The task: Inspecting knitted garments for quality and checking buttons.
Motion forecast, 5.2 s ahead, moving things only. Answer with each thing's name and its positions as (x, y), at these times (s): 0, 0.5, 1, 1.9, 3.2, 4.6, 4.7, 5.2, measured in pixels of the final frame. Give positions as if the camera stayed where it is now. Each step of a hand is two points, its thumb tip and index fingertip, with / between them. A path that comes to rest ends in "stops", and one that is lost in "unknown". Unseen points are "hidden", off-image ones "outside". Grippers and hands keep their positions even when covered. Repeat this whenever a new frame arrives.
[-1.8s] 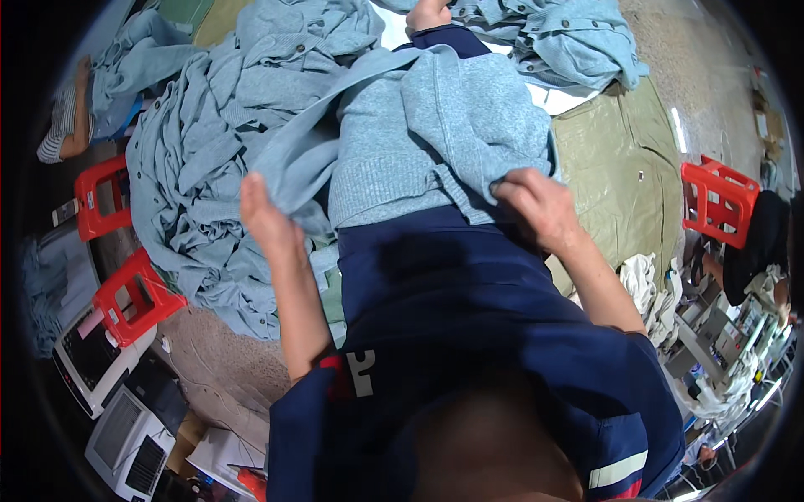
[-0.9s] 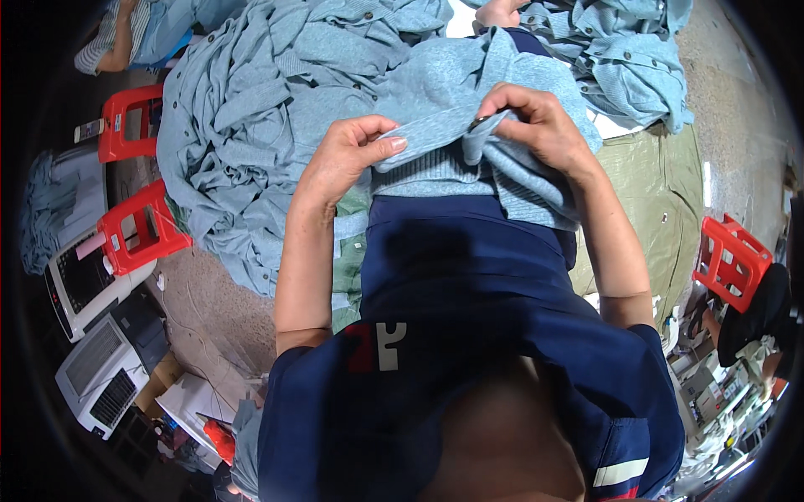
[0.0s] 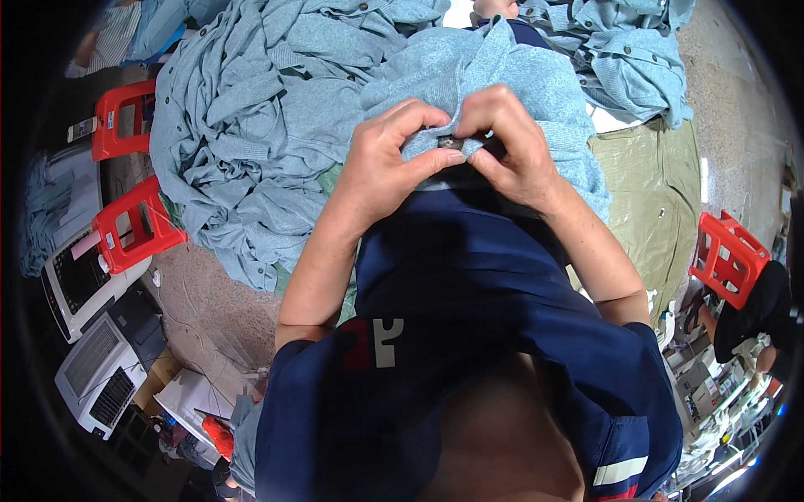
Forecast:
light blue knitted cardigan: (477, 82) (479, 78) (482, 80) (470, 116) (470, 95) (472, 85) (470, 86) (460, 90)
left hand: (456, 157)/(446, 128) (445, 139)/(436, 133) (434, 127)/(426, 124) (387, 200)/(378, 192) (439, 149)/(438, 143) (463, 165)/(451, 137) (462, 169)/(447, 136) (456, 172)/(453, 145)
right hand: (472, 140)/(463, 124) (465, 131)/(471, 126) (476, 131)/(471, 110) (599, 105)/(599, 93) (461, 145)/(466, 134) (477, 160)/(482, 152) (475, 161)/(481, 156) (466, 167)/(480, 167)

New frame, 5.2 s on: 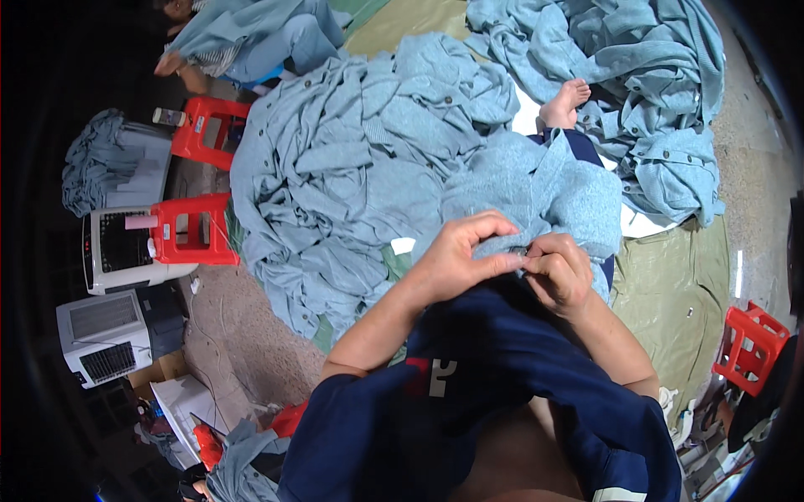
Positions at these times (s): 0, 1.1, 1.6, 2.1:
light blue knitted cardigan: (525, 198) (530, 225) (544, 221) (544, 192)
left hand: (513, 264)/(513, 242) (437, 277)/(428, 271) (504, 258)/(506, 243) (527, 264)/(527, 237)
right hand: (521, 261)/(532, 262) (588, 264)/(585, 249) (556, 278)/(565, 274) (544, 254)/(546, 234)

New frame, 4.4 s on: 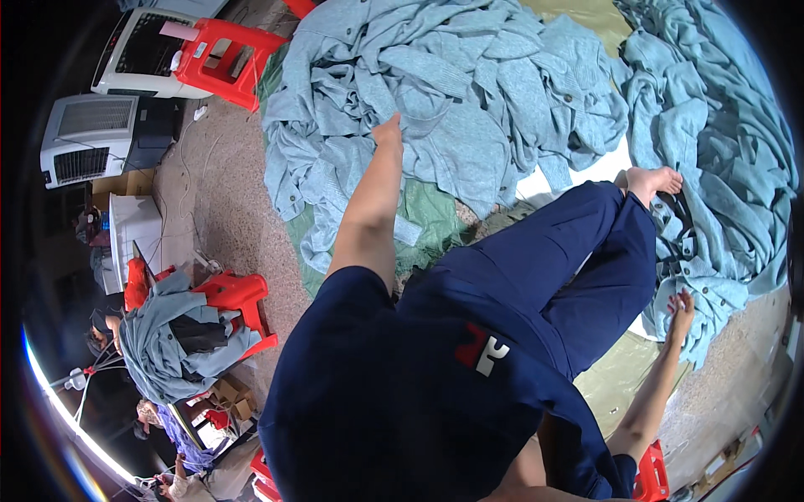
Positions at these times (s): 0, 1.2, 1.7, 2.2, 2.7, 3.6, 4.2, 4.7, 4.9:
light blue knitted cardigan: (427, 144) (473, 249) (542, 219) (572, 257) (560, 328) (590, 294) (591, 286) (634, 337) (622, 335)
left hand: (415, 115)/(407, 126) (575, 350)/(580, 347) (558, 344)/(586, 330) (506, 213)/(521, 193) (545, 255)/(550, 247) (494, 161)/(496, 158) (523, 151)/(521, 140) (597, 210)/(609, 207) (537, 181)/(542, 170)
right hand: (680, 305)/(685, 297) (570, 297)/(561, 261) (719, 358)/(727, 330) outside/(695, 500) (668, 490)/(670, 478) (612, 332)/(622, 339) (617, 340)/(626, 334) outside outside

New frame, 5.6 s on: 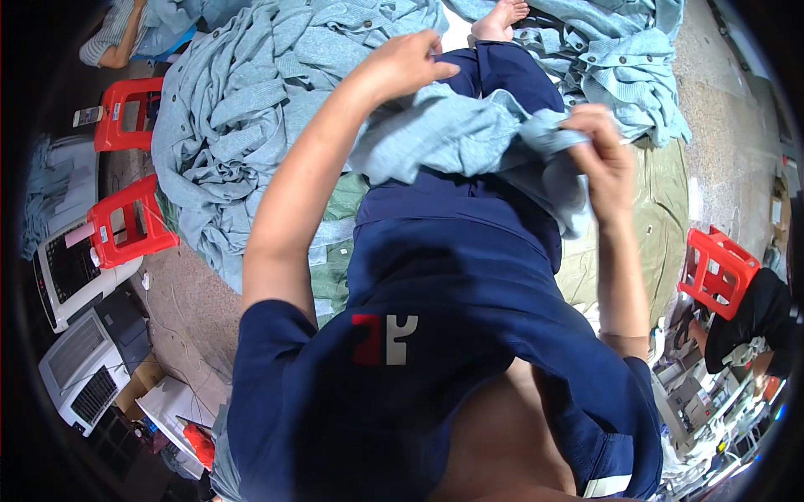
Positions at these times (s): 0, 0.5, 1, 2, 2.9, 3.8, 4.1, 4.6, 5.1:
light blue knitted cardigan: (465, 136) (458, 134) (434, 121) (469, 114) (471, 111) (462, 121) (471, 115) (468, 136) (493, 110)
left hand: (454, 74)/(434, 60) (377, 148)/(368, 138) (396, 121)/(395, 117) (448, 131)/(447, 133) (430, 148)/(425, 141) (322, 113)/(326, 109) (435, 106)/(412, 111) (339, 159)/(333, 153) (495, 91)/(494, 89)
right hand: (573, 145)/(565, 130) (517, 191)/(505, 177) (457, 127)/(438, 119) (469, 154)/(462, 146) (452, 144)/(457, 141) (566, 127)/(566, 117) (537, 141)/(536, 120) (512, 227)/(511, 220) (558, 154)/(549, 130)

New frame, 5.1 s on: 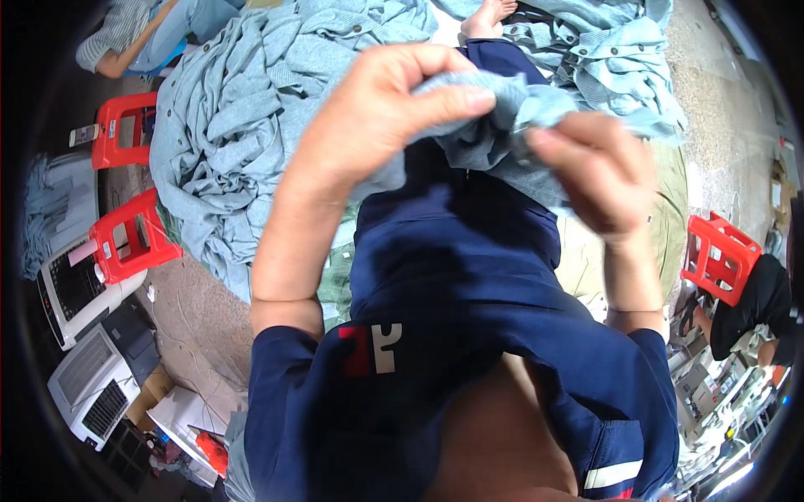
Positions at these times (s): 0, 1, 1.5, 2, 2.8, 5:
light blue knitted cardigan: (484, 119) (482, 100) (480, 97) (451, 127) (466, 107) (473, 108)
left hand: (485, 100)/(484, 97) (467, 142)/(457, 123) (458, 133)/(461, 124) (333, 188)/(322, 178) (450, 184)/(445, 147) (454, 176)/(455, 153)
right hand: (551, 158)/(541, 136) (481, 147)/(486, 132) (488, 146)/(495, 130) (537, 163)/(528, 138) (473, 163)/(470, 146) (472, 162)/(470, 133)

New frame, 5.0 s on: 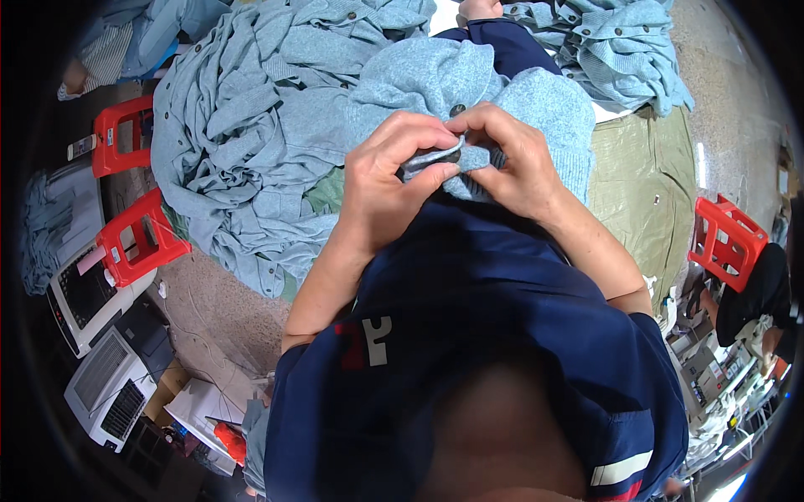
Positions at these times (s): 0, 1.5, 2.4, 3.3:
light blue knitted cardigan: (465, 100) (460, 111) (517, 118) (464, 108)
left hand: (450, 169)/(449, 147) (435, 160)/(439, 153) (409, 172)/(399, 155) (410, 142)/(406, 134)
right hand: (467, 154)/(463, 127) (461, 172)/(453, 160) (427, 173)/(431, 160) (470, 129)/(458, 112)

